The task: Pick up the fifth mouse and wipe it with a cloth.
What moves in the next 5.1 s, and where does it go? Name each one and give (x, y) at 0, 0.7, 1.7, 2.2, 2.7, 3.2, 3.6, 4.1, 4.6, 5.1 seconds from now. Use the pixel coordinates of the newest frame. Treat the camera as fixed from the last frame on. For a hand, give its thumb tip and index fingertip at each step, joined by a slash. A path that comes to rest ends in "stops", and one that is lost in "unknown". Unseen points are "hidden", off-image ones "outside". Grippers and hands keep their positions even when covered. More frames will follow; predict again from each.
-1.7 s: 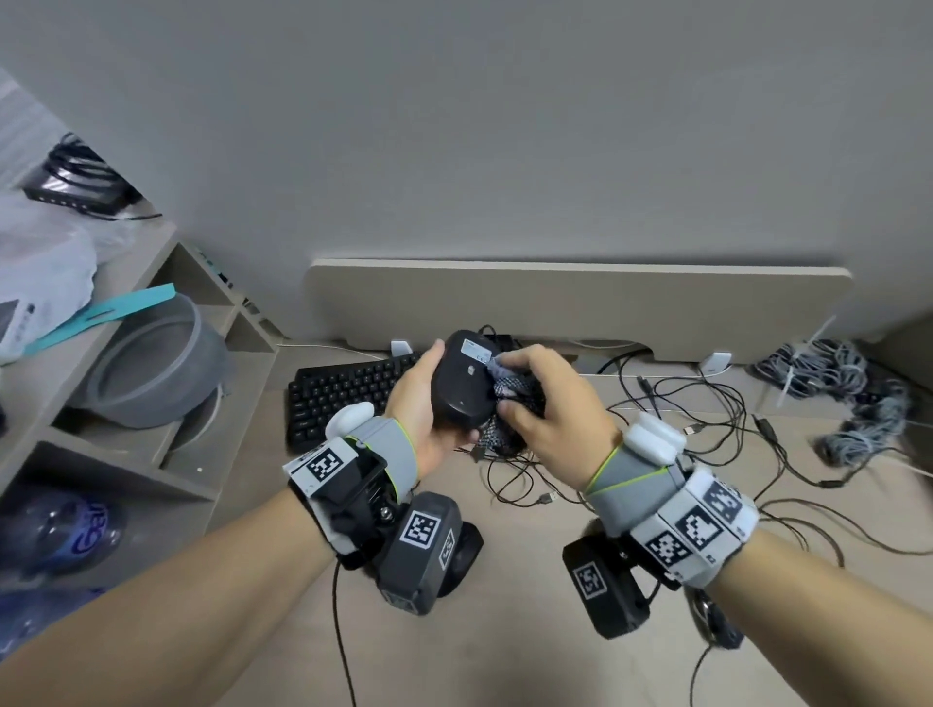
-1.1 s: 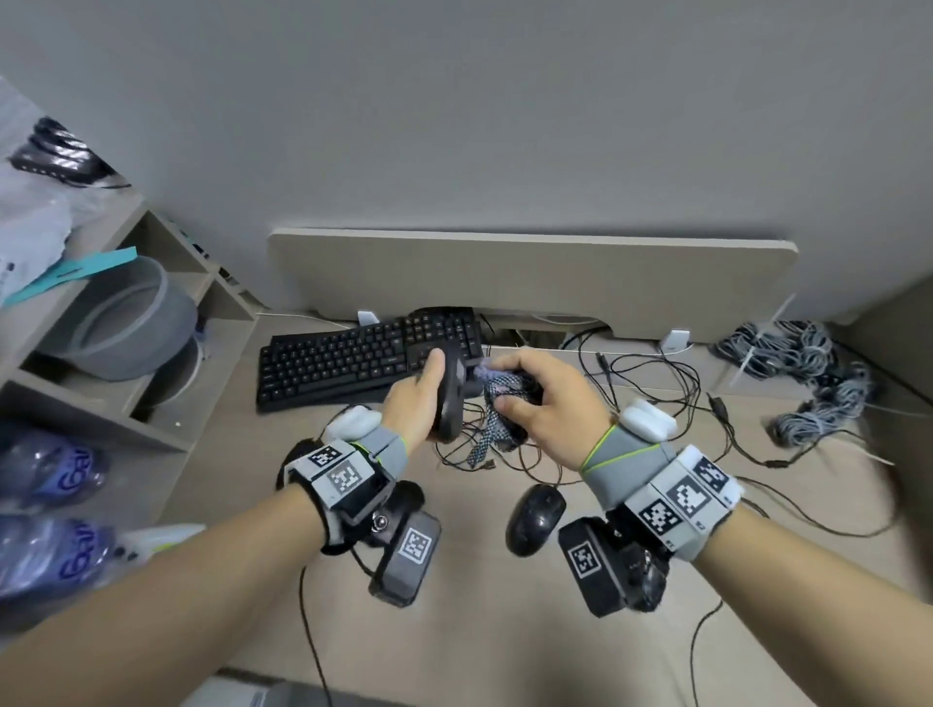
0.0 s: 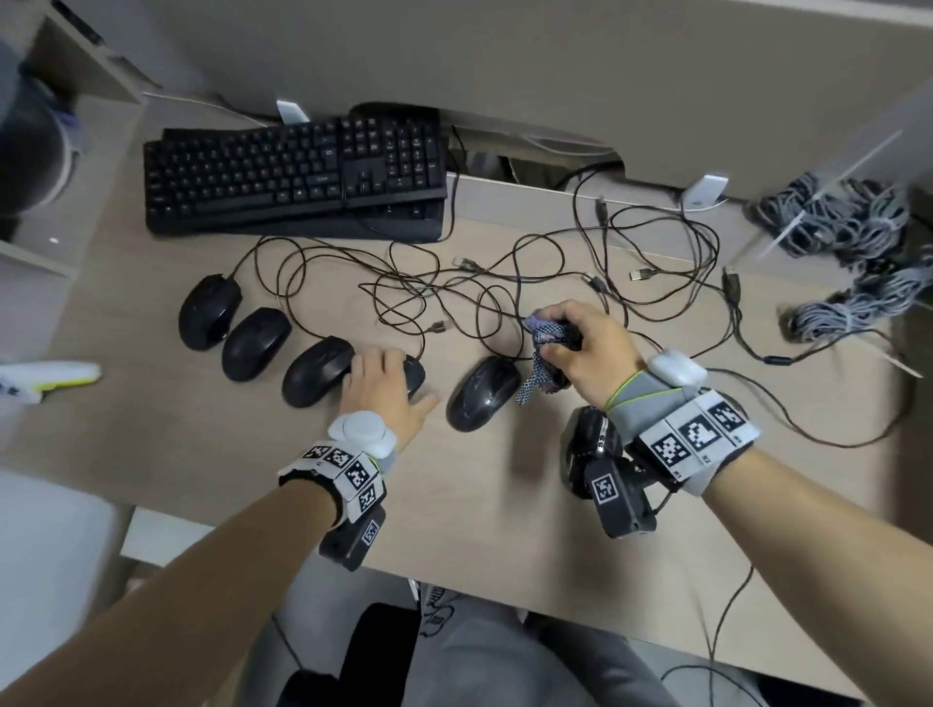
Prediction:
black wired mouse: (408, 376) (388, 388) stops
black wired mouse: (483, 392) (484, 384) (505, 321) (493, 284) (487, 256) (490, 261) (493, 265) (505, 277) (508, 289) (486, 284)
purple-grey patterned cloth: (545, 351) (558, 371) (551, 292) (534, 268) (555, 261) (562, 283) (539, 274) (550, 254) (550, 252) (520, 276)
left hand: (439, 395)/(395, 366) (484, 418)/(452, 387) (507, 361)/(485, 302) (509, 321)/(483, 262) (511, 301)/(465, 244) (505, 307)/(464, 246) (517, 316)/(473, 252) (507, 326)/(479, 260) (504, 331)/(484, 268) (509, 330)/(483, 250)
right hand: (543, 351)/(534, 320) (555, 370)/(547, 340) (552, 308)/(519, 276) (540, 279)/(504, 252) (556, 272)/(528, 236) (564, 291)/(542, 248) (558, 285)/(521, 246) (568, 277)/(529, 225) (571, 281)/(522, 233) (545, 291)/(488, 251)

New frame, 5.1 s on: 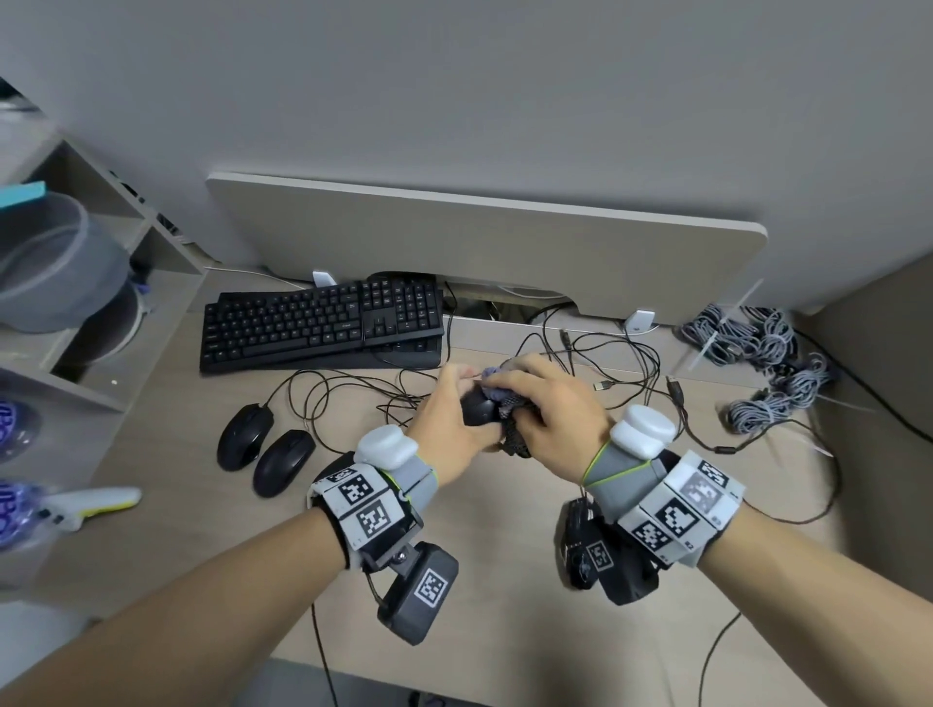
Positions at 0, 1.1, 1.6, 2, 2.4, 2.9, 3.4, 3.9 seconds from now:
black wired mouse: (483, 404) (493, 379) (493, 379) (482, 379) (484, 387) (489, 396) (471, 383) (503, 395)
purple-grey patterned cloth: (506, 398) (542, 362) (532, 369) (518, 377) (521, 382) (522, 377) (567, 382) (546, 369)
left hand: (502, 436)/(478, 380) (502, 405)/(473, 355) (506, 406)/(476, 357) (501, 406)/(470, 356) (504, 414)/(471, 363) (502, 422)/(474, 371) (469, 393)/(456, 358) (491, 374)/(504, 392)
right hand: (524, 408)/(483, 383) (553, 377)/(524, 342) (545, 392)/(515, 344) (547, 406)/(510, 353) (551, 416)/(511, 361) (543, 415)/(506, 359) (579, 402)/(554, 355) (548, 390)/(541, 354)

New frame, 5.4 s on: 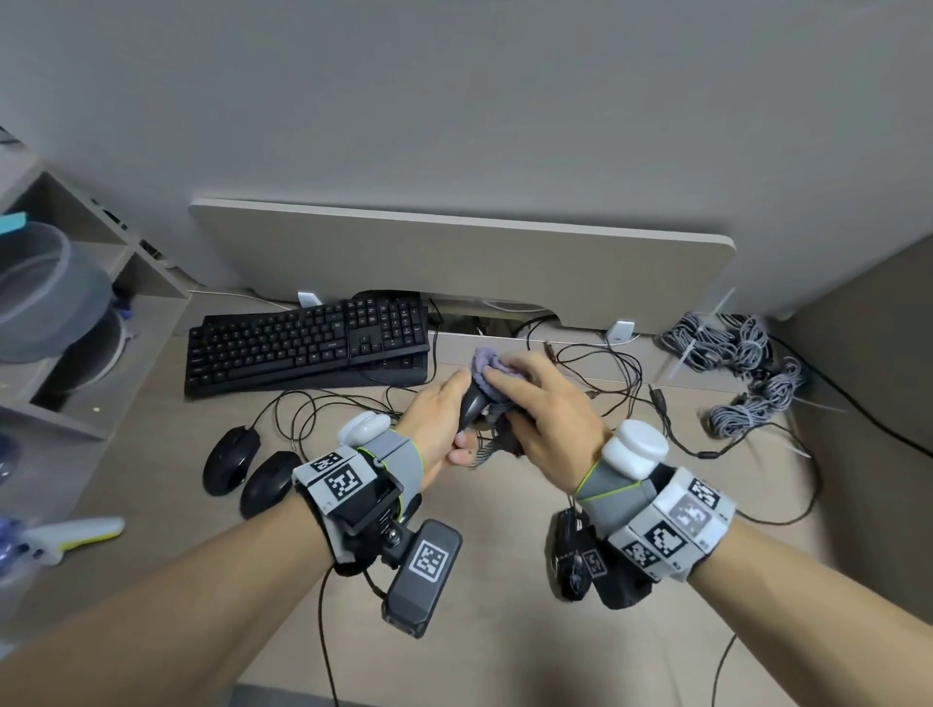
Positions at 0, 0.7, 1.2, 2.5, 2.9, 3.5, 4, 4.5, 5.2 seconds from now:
black wired mouse: (475, 401) (473, 383) (472, 374) (484, 363) (479, 356) (482, 365) (479, 378) (486, 355) (481, 392)
purple-grey patterned cloth: (493, 375) (510, 355) (497, 378) (485, 403) (487, 373) (532, 366) (490, 382) (487, 400) (526, 385)
left hand: (464, 369)/(487, 393) (455, 352)/(487, 381) (453, 349)/(479, 379) (459, 343)/(482, 367) (460, 332)/(486, 363) (458, 342)/(490, 368) (478, 346)/(497, 375) (473, 335)/(487, 357) (460, 372)/(487, 397)
right hand: (518, 404)/(486, 371) (523, 383)/(504, 355) (521, 407)/(500, 386) (512, 417)/(484, 410) (516, 394)/(486, 386) (546, 375)/(528, 371) (525, 403)/(498, 384) (517, 411)/(490, 406) (541, 393)/(520, 388)

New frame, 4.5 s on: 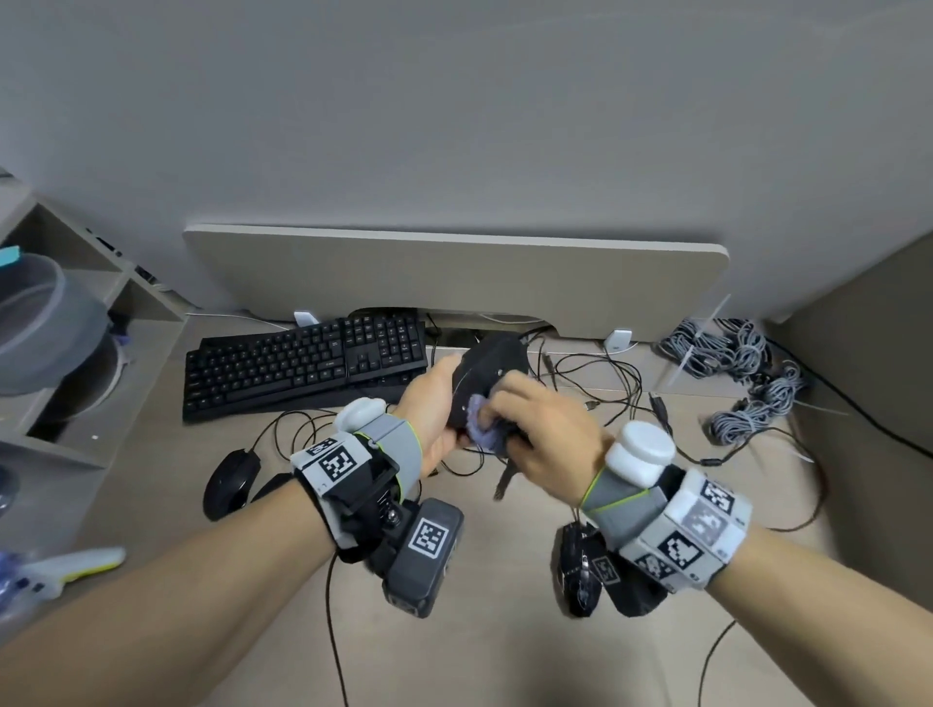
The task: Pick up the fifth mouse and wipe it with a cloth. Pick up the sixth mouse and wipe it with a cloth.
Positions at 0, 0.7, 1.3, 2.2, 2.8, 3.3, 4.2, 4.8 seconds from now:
black wired mouse: (483, 376) (480, 412) (504, 546) (484, 560) stops
black and silver gaming mouse: (576, 570) (576, 570) (576, 570) (582, 559) (559, 524) (545, 459) (519, 427) (524, 424)
purple-grey patterned cloth: (485, 423) (525, 404) (598, 504) (656, 541) (625, 505) (578, 432) (556, 441) (579, 444)
left hand: (470, 355)/(484, 376) (458, 391)/(486, 415) (516, 565)/(483, 550) (622, 598)/(553, 569) (563, 567)/(531, 523) (553, 501)/(524, 456) (527, 473)/(497, 422) (537, 468)/(499, 426)
right hand: (516, 434)/(488, 429) (540, 412)/(519, 407) (606, 512)/(593, 503) (676, 552)/(654, 532) (635, 508)/(613, 500) (586, 440)/(566, 437) (575, 456)/(544, 446) (602, 462)/(566, 437)

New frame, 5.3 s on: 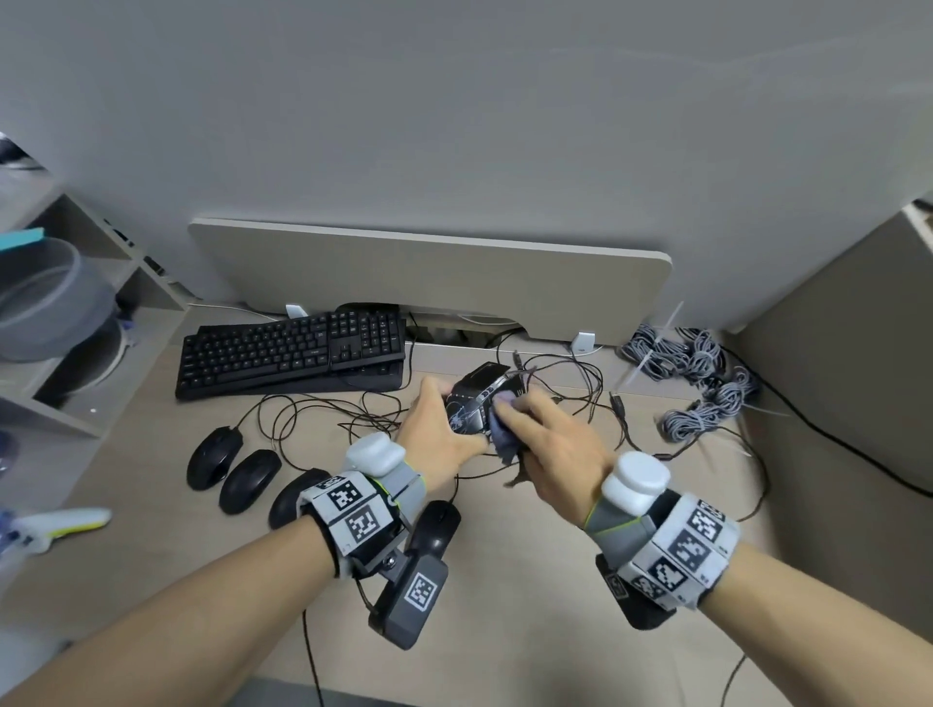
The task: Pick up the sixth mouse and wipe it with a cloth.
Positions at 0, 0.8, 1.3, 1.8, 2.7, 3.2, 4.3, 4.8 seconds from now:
black and silver gaming mouse: (480, 398) (464, 403) (470, 408) (465, 409) (482, 391) (483, 380) (481, 366) (477, 358)
purple-grey patterned cloth: (506, 426) (479, 410) (484, 381) (474, 406) (480, 391) (522, 384) (523, 349) (513, 371)
left hand: (491, 440)/(456, 398) (485, 436)/(473, 388) (491, 436)/(483, 396) (484, 441)/(476, 393) (499, 423)/(492, 385) (494, 416)/(481, 362) (488, 403)/(482, 346) (497, 393)/(477, 345)
right hand: (528, 449)/(494, 421) (504, 440)/(467, 428) (479, 401)/(462, 396) (498, 428)/(455, 417) (510, 412)/(473, 410) (531, 390)/(508, 397) (536, 356)/(509, 353) (523, 386)/(500, 382)

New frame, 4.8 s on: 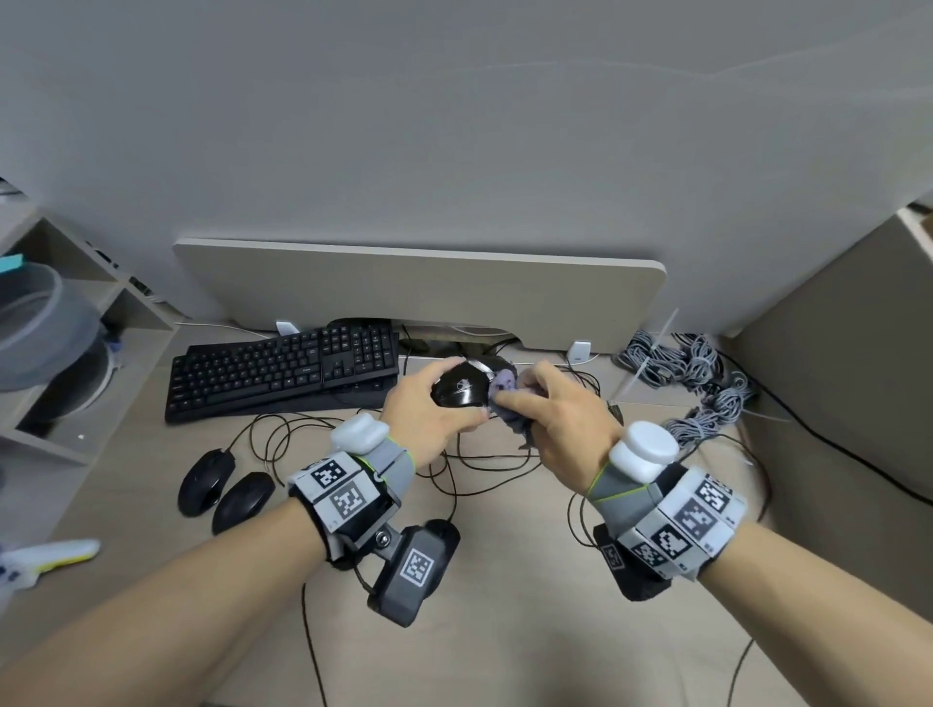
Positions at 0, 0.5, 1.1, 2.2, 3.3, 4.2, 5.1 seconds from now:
purple-grey patterned cloth: (507, 394) (509, 397) (494, 401) (530, 392) (526, 387) (502, 410) (484, 431)
left hand: (491, 415)/(470, 364) (483, 372)/(484, 383) (481, 363)/(492, 381) (471, 373)/(478, 391) (481, 359)/(504, 391) (462, 355)/(491, 380) (450, 360)/(470, 385)
right hand: (517, 411)/(494, 405) (534, 419)/(500, 397) (520, 419)/(491, 411) (557, 410)/(531, 395) (549, 402)/(526, 378) (526, 422)/(496, 408) (504, 441)/(469, 440)

